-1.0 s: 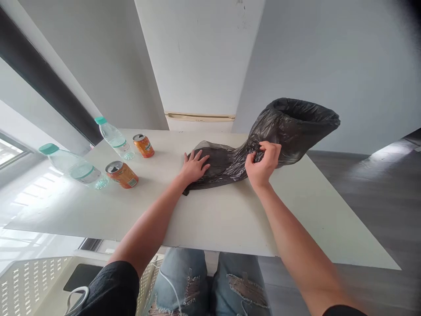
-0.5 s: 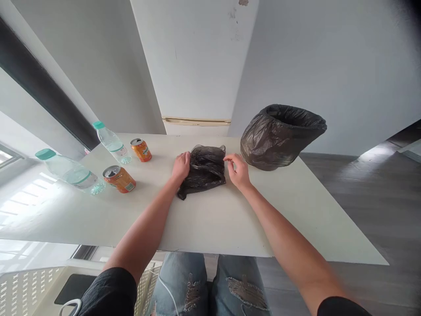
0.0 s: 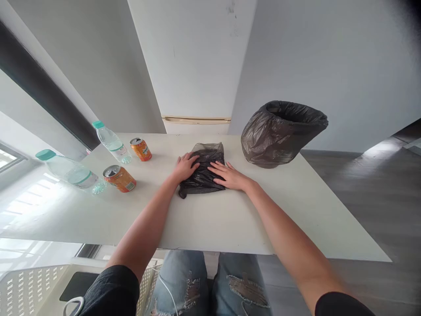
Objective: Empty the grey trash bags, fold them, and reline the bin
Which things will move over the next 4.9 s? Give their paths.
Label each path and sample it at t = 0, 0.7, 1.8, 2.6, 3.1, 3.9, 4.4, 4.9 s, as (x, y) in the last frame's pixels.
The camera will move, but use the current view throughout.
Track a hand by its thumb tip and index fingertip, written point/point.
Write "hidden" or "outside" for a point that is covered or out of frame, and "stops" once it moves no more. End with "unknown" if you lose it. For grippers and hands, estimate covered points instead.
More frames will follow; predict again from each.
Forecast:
loose dark grey trash bag: (203, 169) (202, 168) (211, 164) (205, 164) (208, 167) (209, 168) (212, 160) (204, 167)
left hand: (197, 162)/(199, 156) (185, 164)/(195, 162) (197, 159)/(197, 158) (209, 172)/(209, 159) (205, 175)/(201, 158) (199, 167)/(196, 165) (198, 162)/(195, 150) (199, 169)/(205, 169)
right hand: (215, 178)/(207, 168) (221, 168)/(216, 169) (229, 162)/(230, 155) (212, 175)/(207, 161) (215, 171)/(216, 160) (217, 169)/(221, 167) (223, 158)/(224, 158) (210, 176)/(204, 159)

